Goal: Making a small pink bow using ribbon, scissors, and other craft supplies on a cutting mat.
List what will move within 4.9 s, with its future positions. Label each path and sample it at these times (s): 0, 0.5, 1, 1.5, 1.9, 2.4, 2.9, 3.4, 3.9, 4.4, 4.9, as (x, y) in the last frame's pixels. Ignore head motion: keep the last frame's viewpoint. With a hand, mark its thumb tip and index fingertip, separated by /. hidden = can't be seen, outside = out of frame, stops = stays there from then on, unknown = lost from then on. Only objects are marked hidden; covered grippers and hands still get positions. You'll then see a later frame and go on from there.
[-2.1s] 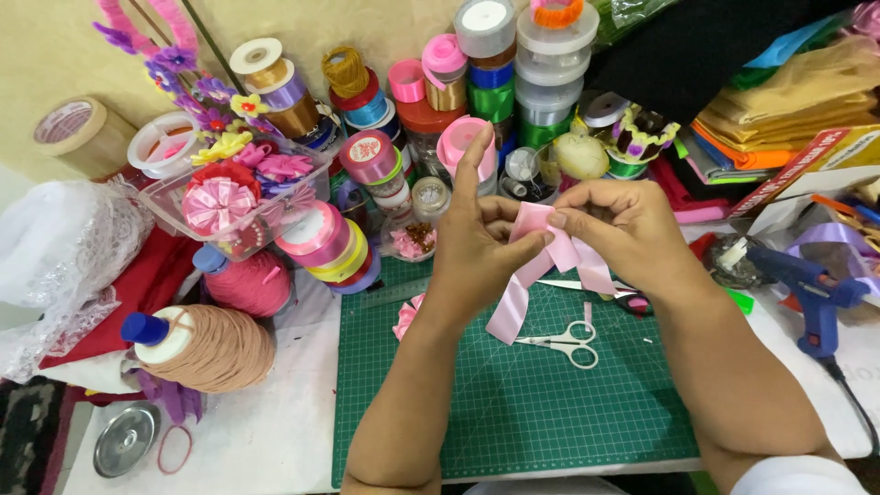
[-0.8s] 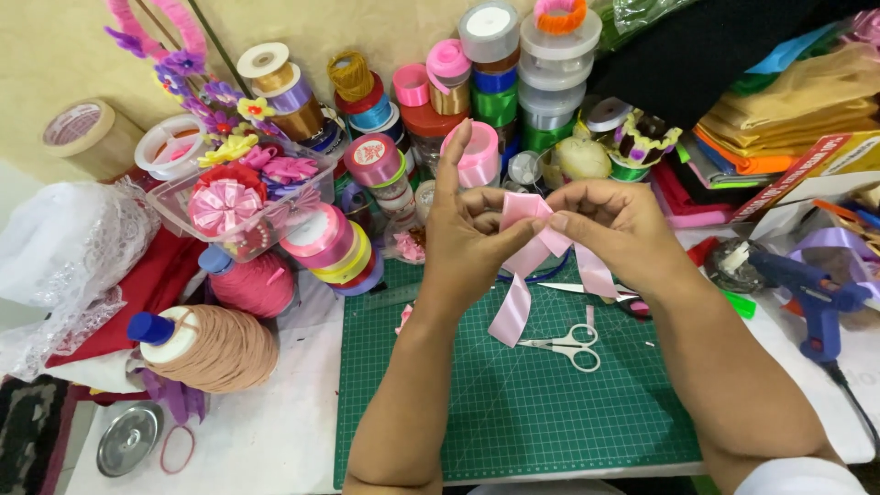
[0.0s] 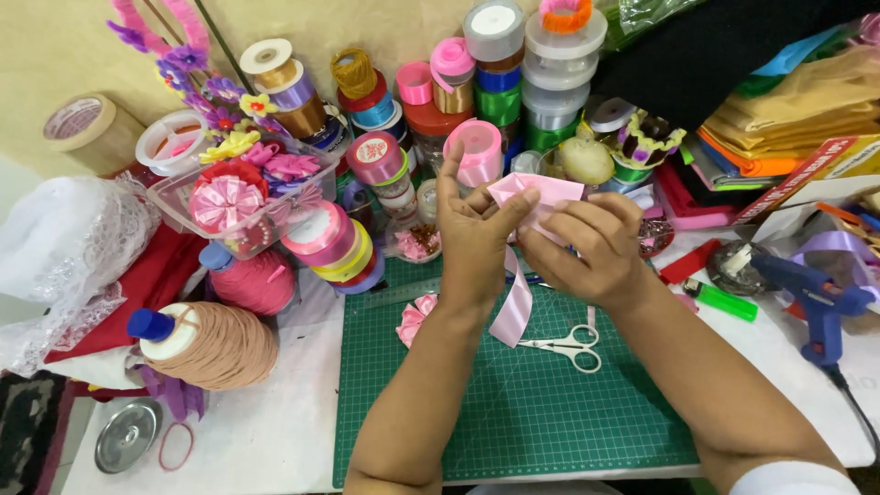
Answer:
left hand: (535, 196)/(460, 144) (552, 203)/(486, 153) (549, 201)/(488, 155) (548, 203)/(503, 162) (546, 208)/(503, 166) (544, 206)/(487, 156) (539, 201)/(466, 139) (527, 199)/(443, 135) (516, 193)/(431, 132) (535, 199)/(463, 139) (540, 200)/(464, 139)
right hand: (526, 230)/(527, 236) (554, 202)/(541, 237) (537, 219)/(540, 231) (538, 224)/(538, 237) (540, 225)/(541, 241) (540, 221)/(541, 238) (533, 223)/(537, 231) (543, 217)/(548, 225) (554, 210)/(554, 214) (541, 238)/(543, 222) (536, 235)/(542, 221)

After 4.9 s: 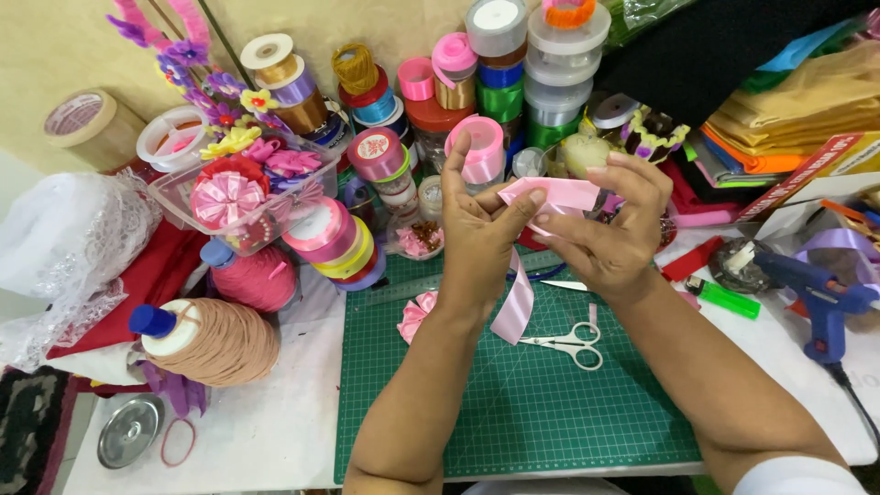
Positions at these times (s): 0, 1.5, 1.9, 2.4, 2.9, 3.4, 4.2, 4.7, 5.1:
folded pink satin ribbon piece: (553, 197) (548, 199) (535, 188) (541, 190) (536, 188) (549, 197) (551, 201) (570, 185) (567, 186)
left hand: (541, 197)/(465, 136) (560, 219)/(472, 123) (524, 200)/(441, 137) (529, 196)/(447, 131) (525, 196)/(442, 130) (545, 204)/(458, 126) (549, 205)/(454, 123) (580, 214)/(484, 130) (573, 207)/(475, 146)
right hand: (537, 232)/(543, 218) (548, 208)/(572, 210) (548, 199)/(566, 193) (573, 198)/(571, 204) (564, 197)/(571, 197) (553, 211)/(552, 184) (549, 212)/(553, 203) (574, 189)/(572, 189) (571, 190)/(570, 188)

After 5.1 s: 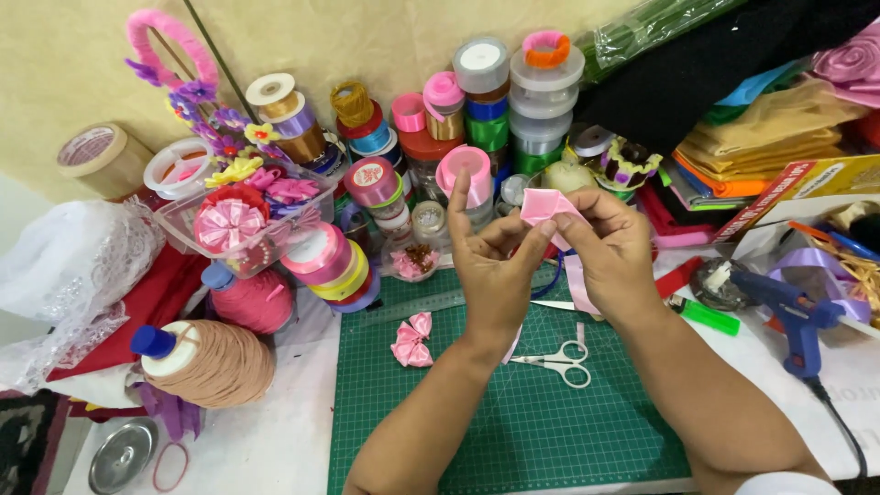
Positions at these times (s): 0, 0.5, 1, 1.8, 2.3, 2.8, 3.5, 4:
folded pink satin ribbon piece: (547, 209) (546, 215) (545, 221) (545, 226) (540, 225) (525, 212) (563, 262) (581, 322)
left hand: (553, 229)/(462, 173) (547, 226)/(454, 163) (542, 233)/(461, 160) (539, 232)/(456, 154) (533, 232)/(462, 156) (525, 223)/(445, 157) (552, 269)/(515, 178) (579, 312)/(598, 224)
right hand: (551, 213)/(551, 211) (547, 225)/(554, 224) (553, 240)/(558, 236) (554, 227)/(553, 227) (547, 226)/(547, 229) (530, 243)/(534, 236) (596, 238)/(556, 211) (598, 317)/(574, 308)

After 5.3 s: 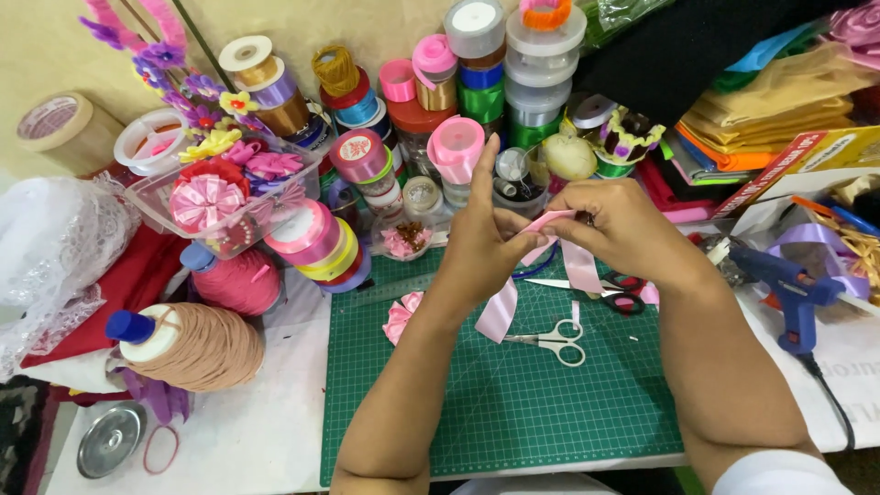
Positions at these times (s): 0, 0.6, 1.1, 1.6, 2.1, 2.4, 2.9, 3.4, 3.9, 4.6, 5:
folded pink satin ribbon piece: (547, 226) (544, 231) (542, 232) (511, 190) (515, 192) (509, 187) (533, 193) (531, 194) (526, 192) stops
left hand: (543, 241)/(491, 141) (537, 243)/(496, 144) (538, 243)/(491, 142) (510, 195)/(454, 142) (515, 194)/(455, 145) (508, 189)/(452, 147) (533, 198)/(475, 156) (534, 205)/(488, 159) (527, 203)/(497, 164) (527, 208)/(525, 182) (523, 198)/(528, 174)
right hand: (546, 225)/(549, 230) (549, 233)/(545, 233) (545, 231)/(541, 231) (555, 186)/(534, 191) (527, 208)/(531, 224) (529, 221)/(533, 238) (535, 208)/(529, 239) (521, 217)/(524, 228) (523, 223)/(521, 225) (515, 222)/(514, 229) (516, 216)/(523, 214)

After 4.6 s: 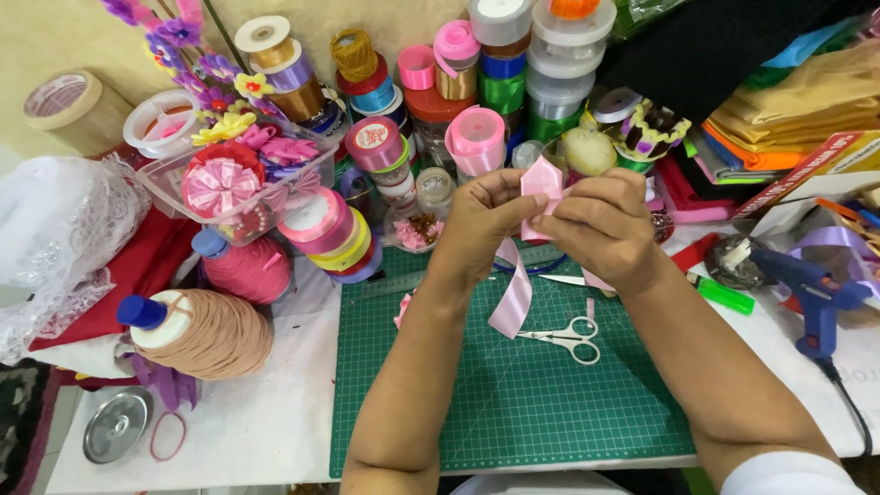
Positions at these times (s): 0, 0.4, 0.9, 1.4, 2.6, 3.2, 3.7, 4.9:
folded pink satin ribbon piece: (542, 188) (544, 187) (558, 188) (560, 188) (567, 204) (565, 206) (563, 211) (591, 256)
left hand: (548, 202)/(546, 175) (545, 191)/(549, 167) (546, 189)/(568, 172) (546, 196)/(572, 181) (563, 228)/(575, 210) (568, 222)/(577, 208) (568, 223)/(577, 211) (592, 246)/(599, 255)
right hand: (538, 215)/(535, 223) (538, 209)/(545, 207) (548, 193)/(558, 187) (550, 194)/(562, 183) (550, 213)/(568, 199) (550, 208)/(563, 199) (556, 201)/(564, 199) (600, 245)/(598, 239)

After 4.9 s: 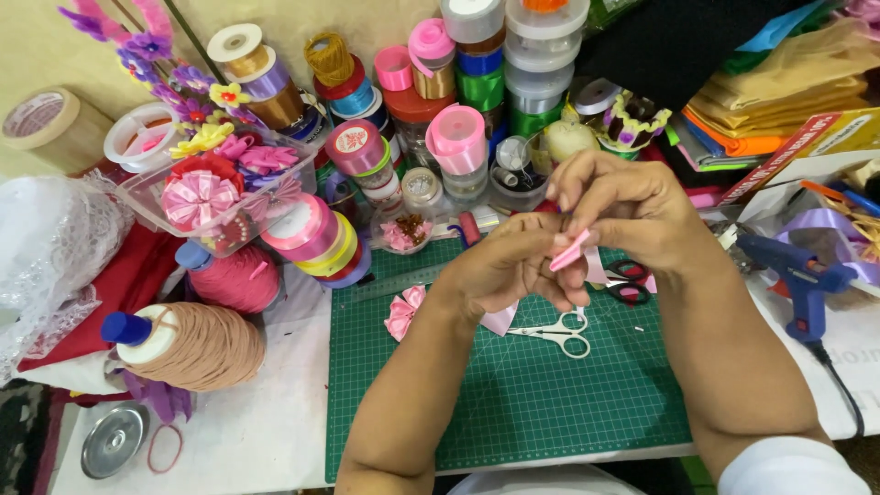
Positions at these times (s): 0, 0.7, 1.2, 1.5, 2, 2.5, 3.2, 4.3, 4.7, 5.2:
folded pink satin ribbon piece: (569, 250) (547, 199) (545, 194) (545, 196) (548, 199) (539, 204) (508, 199) (488, 190) (481, 187) (514, 211)
left hand: (570, 240)/(578, 248) (546, 205)/(506, 138) (543, 199)/(489, 138) (545, 201)/(492, 138) (547, 202)/(496, 136) (546, 203)/(491, 132) (521, 194)/(459, 124) (492, 183)/(431, 121) (481, 181)/(432, 131) (520, 209)/(481, 139)
right hand: (576, 239)/(575, 233) (553, 194)/(555, 189) (557, 189)/(557, 182) (557, 188)/(558, 184) (557, 193)/(558, 189) (551, 191)/(555, 194) (545, 211)/(543, 221) (508, 269)/(519, 270) (508, 238)/(512, 235) (527, 204)/(528, 202)

